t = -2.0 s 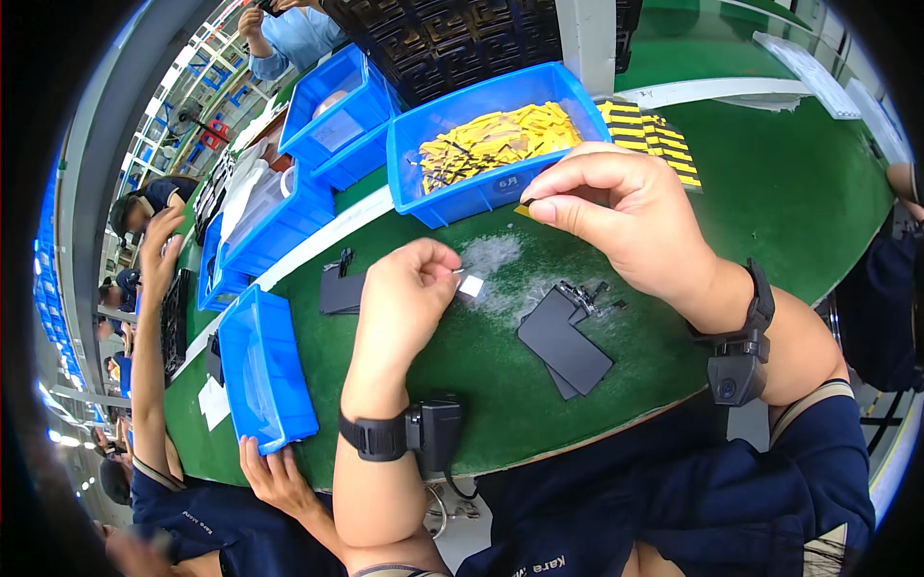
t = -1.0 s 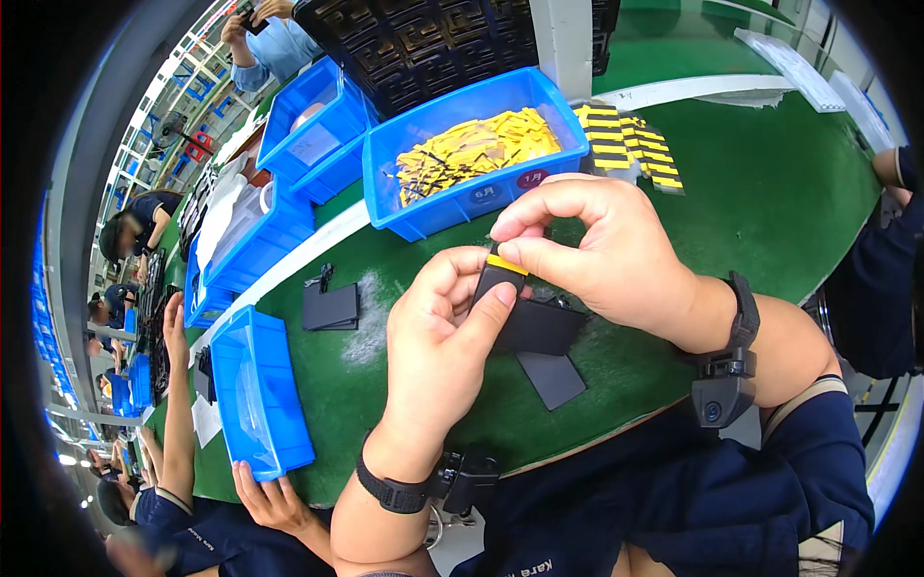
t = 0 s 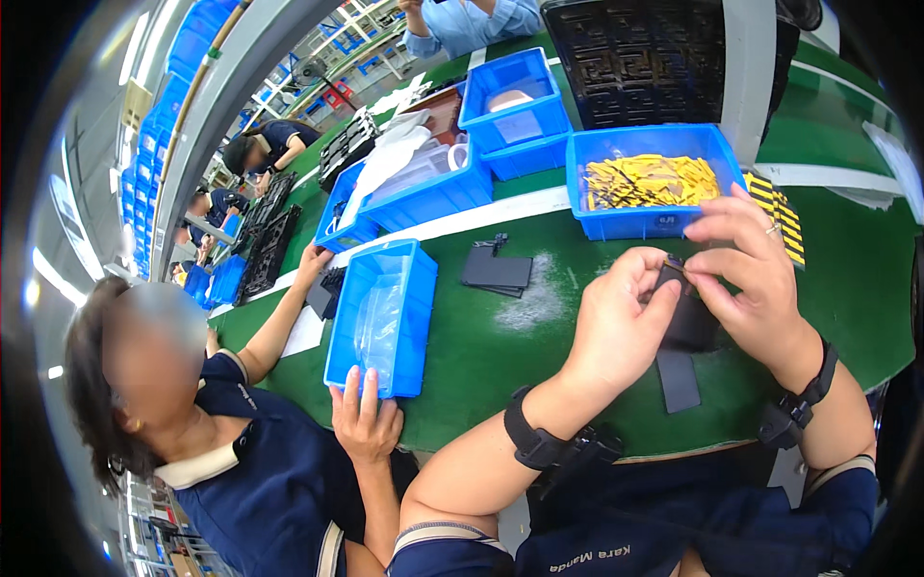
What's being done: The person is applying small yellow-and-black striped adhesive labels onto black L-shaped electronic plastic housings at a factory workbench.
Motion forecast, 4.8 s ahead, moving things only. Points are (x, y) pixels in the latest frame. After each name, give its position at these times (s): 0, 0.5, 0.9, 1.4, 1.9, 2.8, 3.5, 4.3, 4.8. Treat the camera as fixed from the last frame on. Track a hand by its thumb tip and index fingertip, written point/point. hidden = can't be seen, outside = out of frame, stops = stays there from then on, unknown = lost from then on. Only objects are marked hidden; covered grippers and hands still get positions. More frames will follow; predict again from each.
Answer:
black L-shaped housing: (686, 320) (680, 328) (678, 304) (689, 302) (684, 303) (664, 283) (657, 306) (651, 285) (511, 268)
small yellow-and-black label: (674, 264) (685, 278) (655, 252) (665, 259) (662, 261) hidden hidden hidden hidden
left hand: (673, 285)/(668, 261) (672, 292)/(669, 272) (660, 272)/(658, 247) (666, 280)/(662, 245) (666, 288)/(659, 255) (638, 265)/(634, 239) (628, 271)/(635, 252) (628, 265)/(606, 216) (514, 211)/(506, 204)
right hand: (705, 266)/(710, 263) (711, 264)/(717, 259) (687, 287)/(690, 280) (710, 260)/(716, 260) (689, 265)/(695, 259) (675, 291)/(671, 272) (677, 315)/(675, 302) (680, 286)/(676, 275) (679, 276)/(675, 265)

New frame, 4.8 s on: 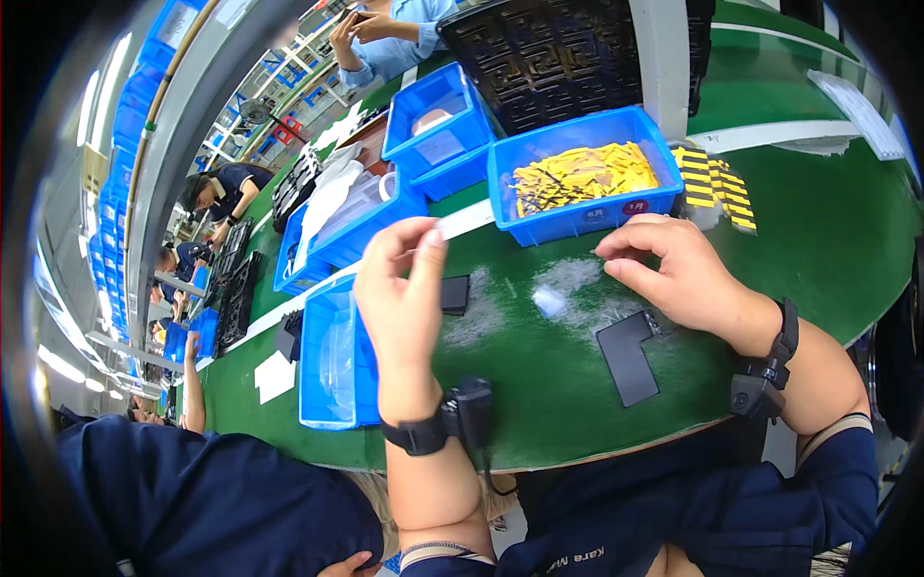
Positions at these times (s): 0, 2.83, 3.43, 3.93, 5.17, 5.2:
black L-shaped housing: hidden hidden (851, 252) (632, 358) (626, 365) (626, 365)

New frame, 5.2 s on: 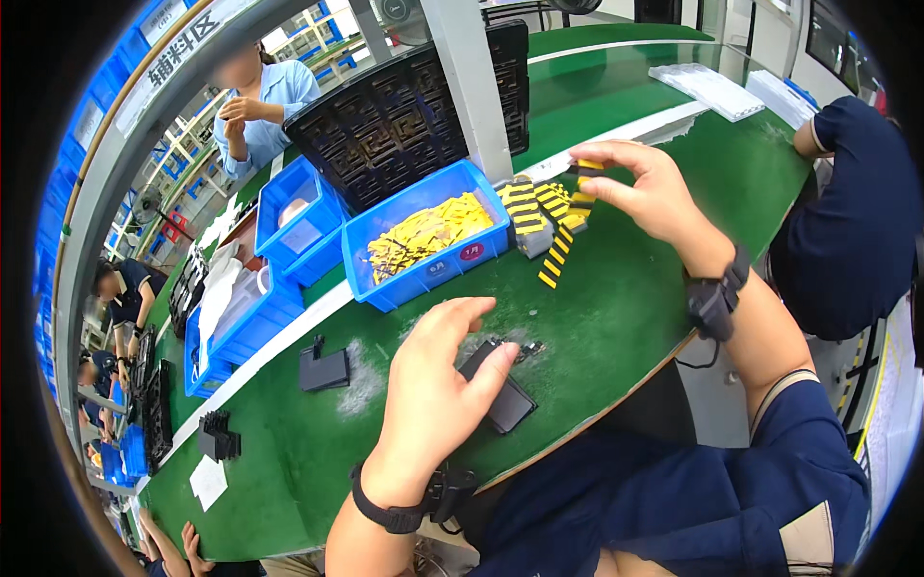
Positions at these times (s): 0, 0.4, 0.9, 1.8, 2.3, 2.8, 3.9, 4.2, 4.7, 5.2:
black L-shaped housing: (505, 398) (505, 398) (505, 398) (505, 398) (505, 398) (482, 357) (476, 347) (481, 346) (455, 334) (457, 329)
yellow-and-black striped label strip: (585, 188) (404, 245) (498, 260) (479, 264) (482, 232) (483, 263) (481, 275) (485, 308) (486, 306) (484, 265)
left hand: (508, 361)/(483, 298) (411, 294)/(406, 285) (450, 298)/(443, 286) (432, 308)/(426, 289) (520, 390)/(482, 320) (461, 327)/(452, 310) (463, 326)/(448, 300) (466, 320)/(456, 296) (440, 317)/(426, 294) (441, 319)/(433, 291)
right hand: (587, 186)/(573, 152) (437, 250)/(430, 200) (466, 297)/(461, 291) (448, 291)/(443, 285) (456, 263)/(446, 257) (460, 294)/(453, 280) (470, 301)/(461, 285) (484, 288)/(475, 284) (471, 309)/(458, 296) (463, 281)/(458, 269)

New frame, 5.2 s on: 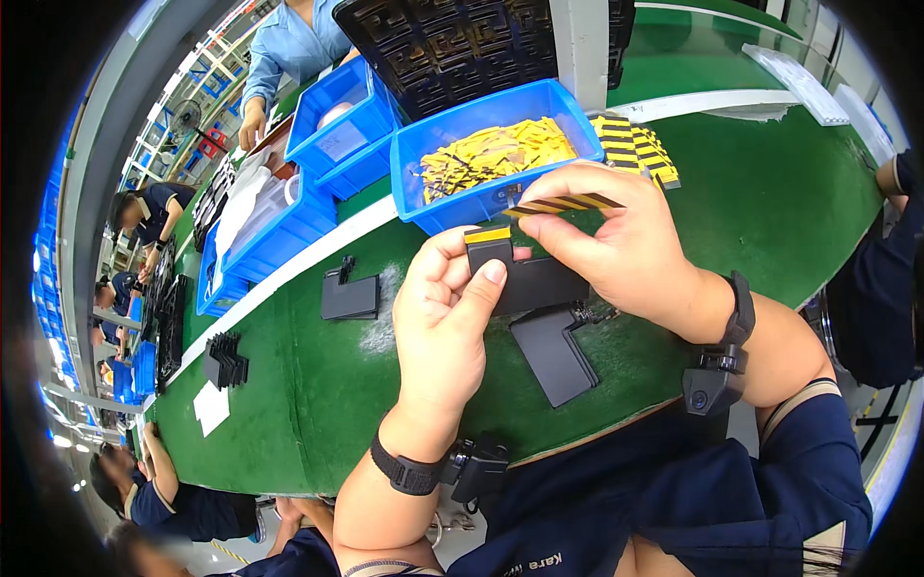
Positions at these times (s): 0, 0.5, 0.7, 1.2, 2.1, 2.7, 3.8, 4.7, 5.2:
black L-shaped housing: (523, 283) (528, 291) (510, 274) (484, 280) (480, 291) (484, 289) (349, 291) stops
black L-shaped housing: (553, 353) (553, 353) (553, 353) (553, 353) (553, 353) (553, 353) (553, 353) (554, 331) (543, 313)
yellow-and-black striped label strip: (566, 205) (543, 288) (577, 150) (568, 201) (548, 295) (546, 296) (537, 228) (559, 215) (549, 226)
left hand: (498, 264)/(493, 227) (513, 268)/(496, 238) (486, 253)/(474, 225) (434, 240)/(441, 222) (439, 257)/(438, 231) (439, 257)/(446, 251) (487, 267)/(477, 235) (546, 294)/(536, 265) (524, 277)/(521, 251)
right hand: (535, 220)/(531, 204) (538, 261)/(540, 247) (559, 157)/(560, 145) (535, 291)/(523, 278) (533, 308)/(522, 302) (533, 308)/(524, 301) (511, 264)/(496, 239) (537, 232)/(522, 218) (527, 242)/(521, 229)

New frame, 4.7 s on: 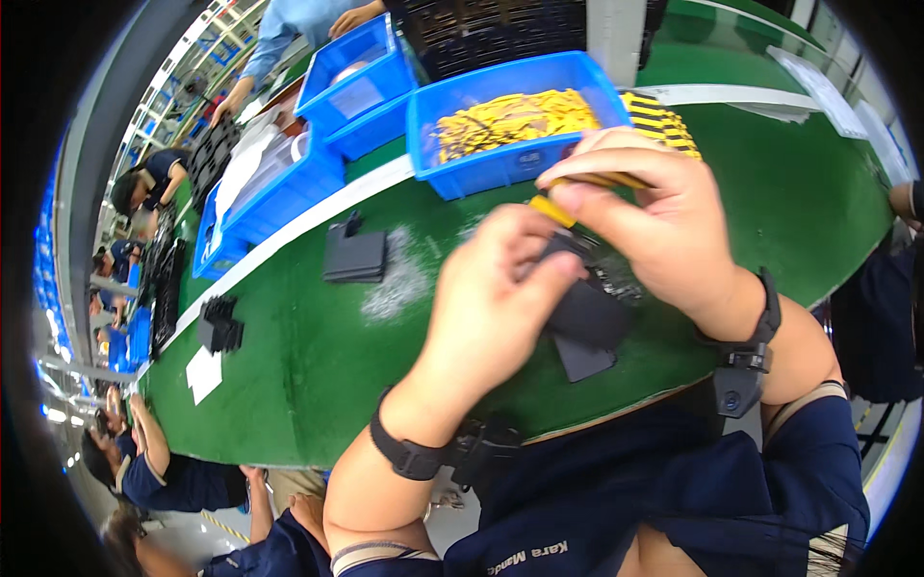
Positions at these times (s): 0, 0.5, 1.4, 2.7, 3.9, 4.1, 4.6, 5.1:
black L-shaped housing: (580, 303) (574, 281) (562, 272) (569, 252) (521, 262) (519, 264) (527, 256) (477, 200)
yellow-and-black striped label strip: (595, 182) (583, 192) (561, 211) (570, 182) hidden hidden hidden (566, 209)
left hand: (572, 264)/(563, 233) (551, 244)/(548, 217) (531, 238)/(525, 206) (535, 233)/(524, 192) (470, 217)/(468, 184) (472, 221)/(473, 193) (481, 218)/(487, 209) (428, 199)/(400, 164)
right hand: (570, 197)/(556, 180) (558, 206)/(552, 193) (557, 210)/(566, 197) (551, 209)/(550, 184) (565, 286)/(559, 282) (565, 287)/(559, 283) (565, 287)/(562, 281) (555, 228)/(547, 220)

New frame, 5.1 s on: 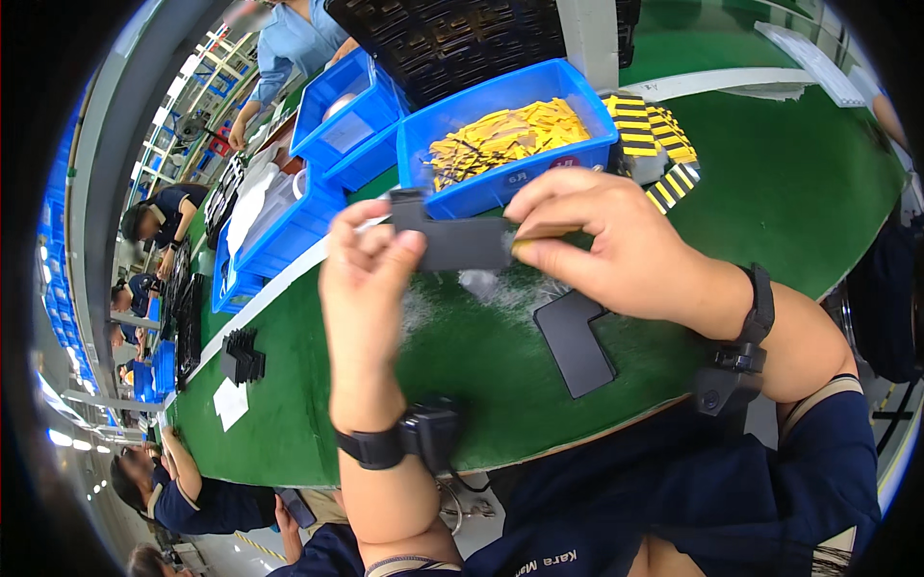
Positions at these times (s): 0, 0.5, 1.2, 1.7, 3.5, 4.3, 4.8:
black L-shaped housing: (448, 241) (355, 283) stops
black L-shaped housing: (573, 343) (573, 343) (573, 343) (570, 327) (548, 304) (539, 285) (540, 285)
yellow-and-black striped label strip: (546, 231) (529, 223) (517, 193) (529, 203) (566, 193) (537, 205) (538, 206)
left hand: (413, 235)/(384, 202) (482, 263)/(469, 230) (513, 303)/(486, 247) (548, 287)/(539, 273) (518, 271)/(514, 240) (502, 263)/(492, 225) unknown
right hand: (536, 252)/(528, 244) (514, 251)/(514, 244) (523, 218)/(538, 218) (531, 224)/(522, 193) (552, 222)/(551, 215) (536, 221)/(531, 204) (539, 220)/(535, 204)

